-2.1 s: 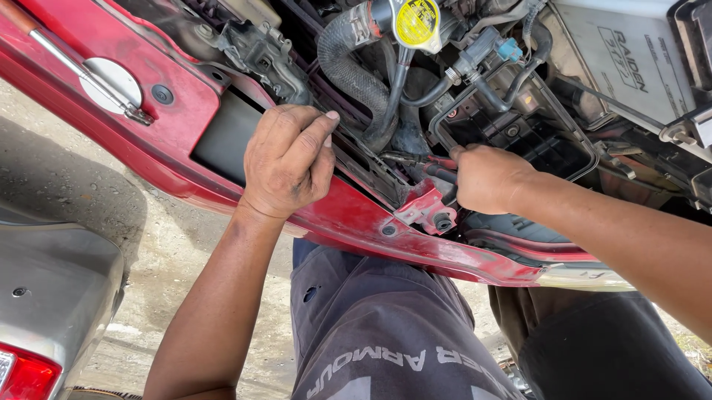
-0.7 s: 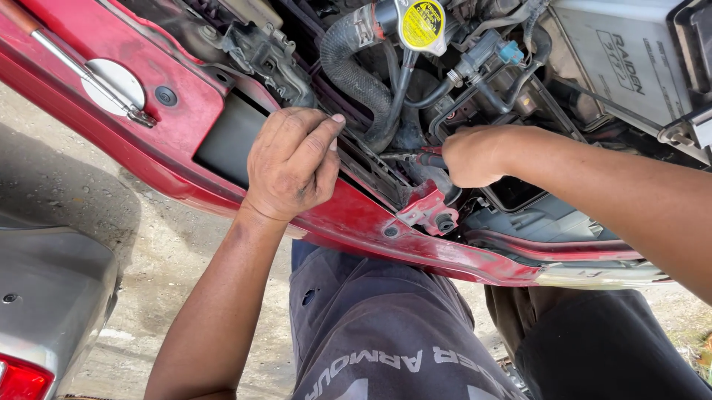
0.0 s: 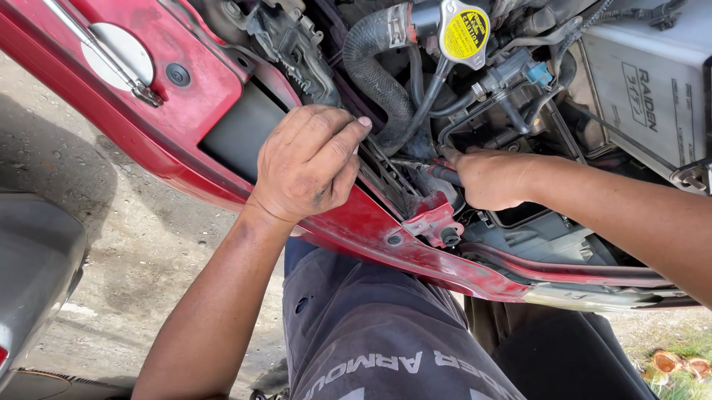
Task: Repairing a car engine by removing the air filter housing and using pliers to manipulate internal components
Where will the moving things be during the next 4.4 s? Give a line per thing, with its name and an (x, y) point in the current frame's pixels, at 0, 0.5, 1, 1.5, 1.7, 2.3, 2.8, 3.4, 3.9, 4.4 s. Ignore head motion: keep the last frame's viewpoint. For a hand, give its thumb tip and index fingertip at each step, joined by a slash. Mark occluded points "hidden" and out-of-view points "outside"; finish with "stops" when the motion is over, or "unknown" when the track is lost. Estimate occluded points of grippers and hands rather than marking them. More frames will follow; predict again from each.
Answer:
red and black handled pliers: (441, 170) (445, 173) (443, 172) (445, 176) (446, 175) (449, 173) (443, 171) (449, 174) (453, 177) (466, 187)
left hand: (353, 143)/(368, 124) (351, 144)/(367, 128) (352, 146)/(370, 126) (362, 148)/(376, 129) (360, 146)/(375, 127) (362, 145)/(377, 127) (361, 145)/(375, 129) (357, 145)/(372, 128) (396, 142)/(400, 134) (390, 130)/(383, 118)
right hand: (477, 183)/(448, 155) (478, 186)/(460, 180) (480, 194)/(463, 186) (475, 194)/(464, 193) (477, 190)/(463, 188) (481, 195)/(474, 196) (474, 185)/(469, 186) (483, 193)/(461, 189) (482, 196)/(461, 193) (495, 205)/(478, 194)

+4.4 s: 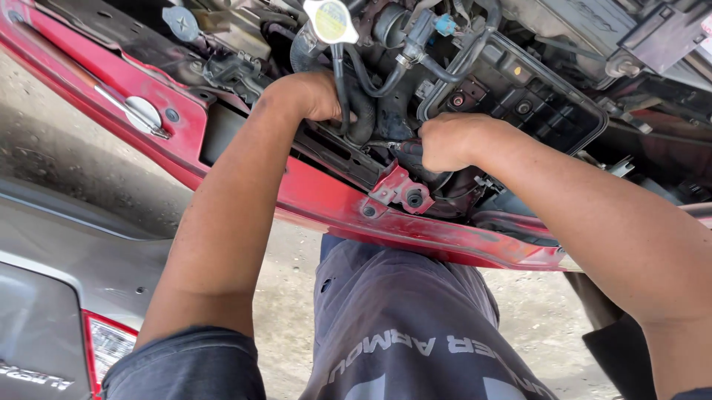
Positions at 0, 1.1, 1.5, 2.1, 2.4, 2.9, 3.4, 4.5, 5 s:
left hand: (343, 117)/(343, 110) (376, 133)/(354, 137) (376, 136)/(355, 138) (372, 132)/(352, 137) (372, 130)/(353, 132) (370, 127)/(355, 130) (369, 127)/(352, 128) (371, 119)/(355, 130) (373, 118)/(358, 125)
right hand: (438, 156)/(434, 152) (444, 160)/(439, 167) (439, 157)/(438, 169) (435, 161)/(436, 171) (432, 166)/(431, 157) (435, 170)/(433, 167) (433, 166)/(438, 178) (433, 175)/(436, 171) (437, 169)/(434, 174)

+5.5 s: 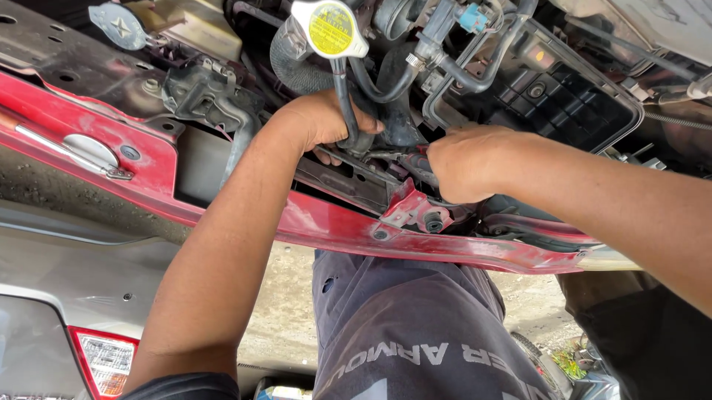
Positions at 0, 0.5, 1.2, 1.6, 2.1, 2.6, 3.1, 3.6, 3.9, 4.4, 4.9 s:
red and black handled pliers: (418, 158) (417, 162) (423, 162) (432, 174) (443, 175) (445, 177) (444, 181) (437, 148) (419, 147) (426, 146) (425, 154)
right hand: (459, 172)/(462, 184) (462, 181)/(459, 184) (465, 187)/(457, 187) (458, 210)/(440, 181) (474, 210)/(447, 191) (463, 212)/(449, 167) (464, 214)/(465, 194) (482, 181)/(458, 147) (466, 171)/(469, 161) (465, 172)/(435, 114) (471, 178)/(436, 150)

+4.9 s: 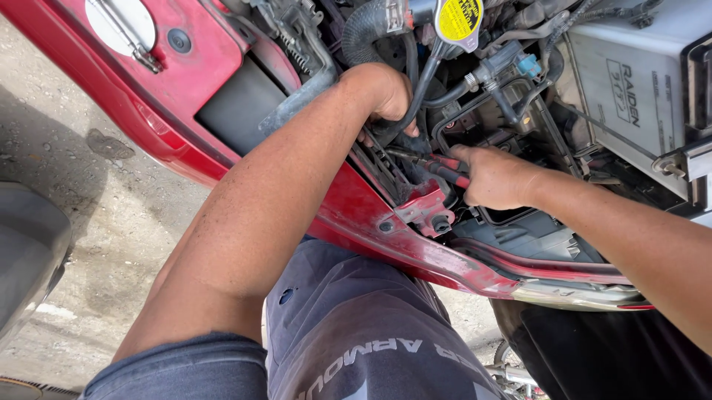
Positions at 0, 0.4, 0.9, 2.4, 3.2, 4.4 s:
left hand: (418, 136)/(398, 131) (422, 131)/(404, 133) (415, 130)/(398, 120) (416, 129)/(395, 123) (411, 123)/(397, 127) (400, 121)/(396, 117)
right hand: (478, 195)/(446, 166) (476, 204)/(456, 182) (479, 207)/(450, 187) (464, 202)/(444, 182) (473, 198)/(435, 149) (473, 205)/(467, 185)

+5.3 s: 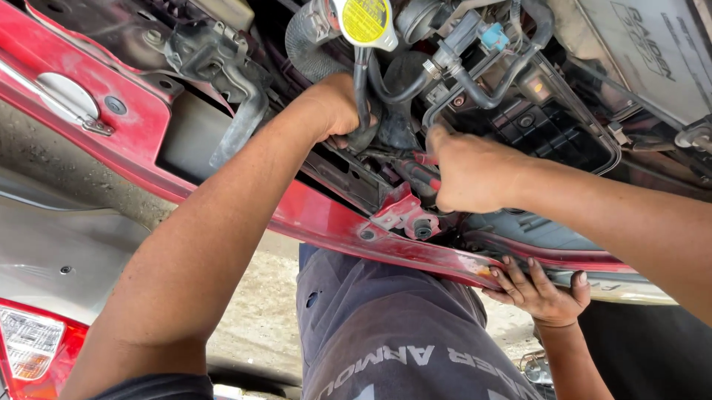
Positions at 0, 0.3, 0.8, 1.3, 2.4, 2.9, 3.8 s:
red and black handled pliers: (417, 168) (416, 177) (419, 174) (418, 167) (432, 181) (445, 175) (453, 125)
left hand: (382, 119)/(366, 113) (379, 120)/(367, 118) (382, 119)/(367, 125) (374, 126)/(366, 127) (329, 131)/(326, 128) (437, 193)/(439, 164) (444, 143)/(431, 133)
right hand: (451, 206)/(437, 158) (451, 212)/(418, 154) (455, 210)/(426, 163) (461, 208)/(456, 189) (460, 222)/(450, 199) (464, 206)/(457, 186) (468, 133)/(480, 105)

